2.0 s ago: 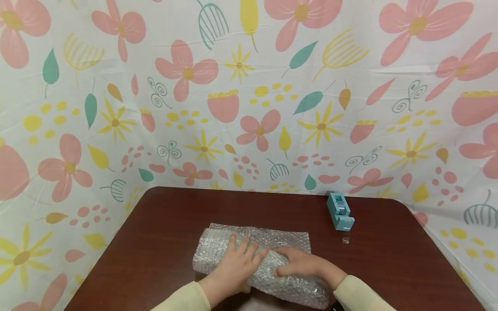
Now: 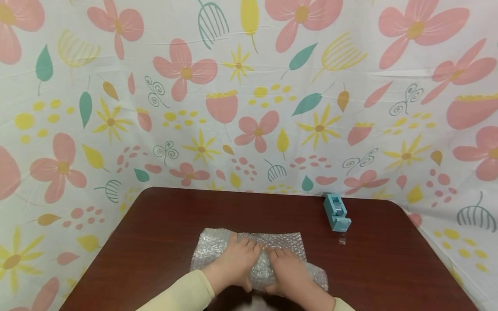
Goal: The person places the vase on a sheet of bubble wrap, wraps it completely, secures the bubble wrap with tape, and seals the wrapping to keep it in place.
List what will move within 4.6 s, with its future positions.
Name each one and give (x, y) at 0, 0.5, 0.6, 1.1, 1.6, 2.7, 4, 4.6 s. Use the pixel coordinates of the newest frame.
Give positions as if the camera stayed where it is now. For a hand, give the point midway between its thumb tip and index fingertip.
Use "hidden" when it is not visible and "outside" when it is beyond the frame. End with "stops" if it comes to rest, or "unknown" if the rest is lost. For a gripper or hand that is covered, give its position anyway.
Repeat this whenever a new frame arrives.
bubble-wrapped vase: (259, 267) (259, 268) (259, 267) (258, 264) (257, 260) (257, 254) (259, 248) (263, 249)
left hand: (264, 268) (267, 268) (268, 271) (256, 274) (254, 265) (256, 252) (258, 244) (257, 247)
right hand: (275, 270) (275, 271) (276, 271) (275, 267) (272, 265) (273, 254) (273, 251) (279, 249)

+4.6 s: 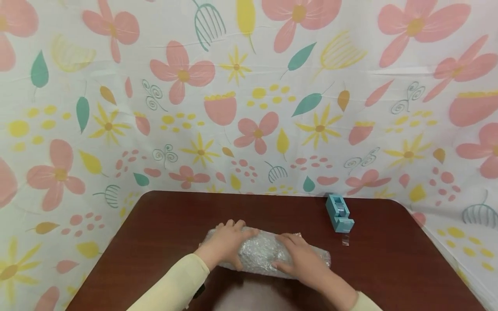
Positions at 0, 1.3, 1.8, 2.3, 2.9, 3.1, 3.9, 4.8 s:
bubble-wrapped vase: (265, 252) (266, 258) (265, 255) (266, 250) (263, 245) (261, 243) (258, 238) (257, 234)
left hand: (259, 250) (260, 252) (260, 246) (263, 238) (262, 233) (263, 237) (260, 249) (262, 241)
right hand: (281, 252) (280, 265) (281, 257) (281, 252) (282, 247) (282, 246) (282, 242) (283, 236)

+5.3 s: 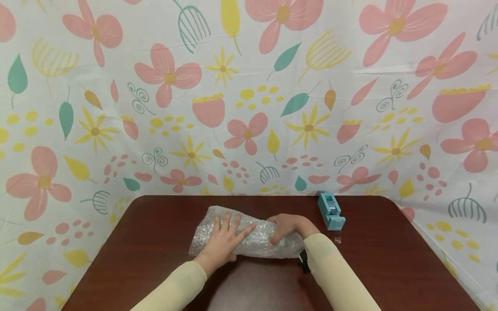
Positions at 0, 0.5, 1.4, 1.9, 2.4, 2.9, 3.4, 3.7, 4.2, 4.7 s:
bubble-wrapped vase: (249, 236) (248, 243) (251, 252) (252, 251) (252, 250) (253, 249) (252, 247) (253, 246) (253, 243) (254, 240)
left hand: (255, 243) (255, 250) (255, 257) (254, 255) (254, 251) (254, 248) (254, 246) (255, 243) (255, 238) (254, 234)
right hand: (275, 238) (275, 245) (280, 241) (280, 242) (281, 242) (282, 242) (275, 248) (272, 253) (269, 250) (270, 244)

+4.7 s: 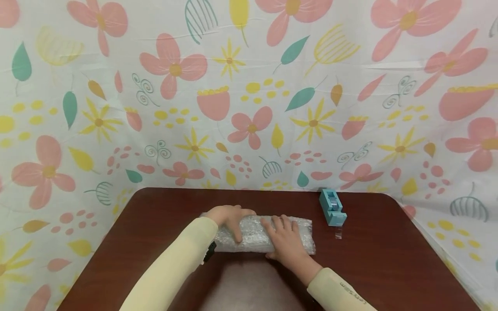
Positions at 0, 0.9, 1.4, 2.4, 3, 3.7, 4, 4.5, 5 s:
right hand: (272, 239) (272, 235) (273, 230) (272, 225) (273, 228) (269, 233) (270, 231) (275, 226) (275, 240)

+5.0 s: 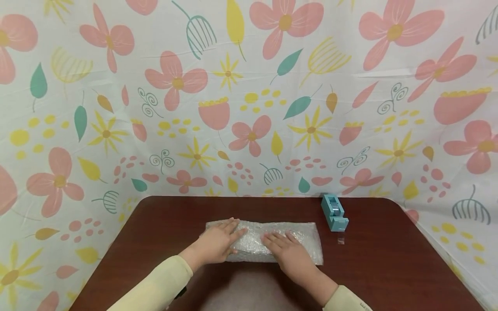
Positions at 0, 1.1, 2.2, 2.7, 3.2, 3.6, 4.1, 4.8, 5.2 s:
bubble-wrapped vase: (259, 242) (257, 236) (256, 232) (259, 237) (258, 241) (259, 243) (264, 247) (270, 249) (270, 249)
left hand: (250, 240) (246, 233) (249, 236) (252, 241) (256, 245) (260, 245) (268, 250) (270, 253) (284, 259)
right hand: (276, 245) (273, 247) (279, 231) (283, 229) (283, 234) (281, 223) stops

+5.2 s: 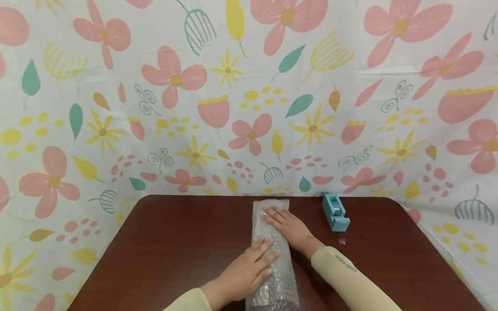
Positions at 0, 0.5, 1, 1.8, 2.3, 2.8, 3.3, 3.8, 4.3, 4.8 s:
bubble-wrapped vase: (271, 250) (269, 248) (265, 246) stops
right hand: (279, 221) (276, 221) (273, 220) (290, 211) (347, 217) (360, 221) (362, 227) (357, 226) (351, 226) (349, 226)

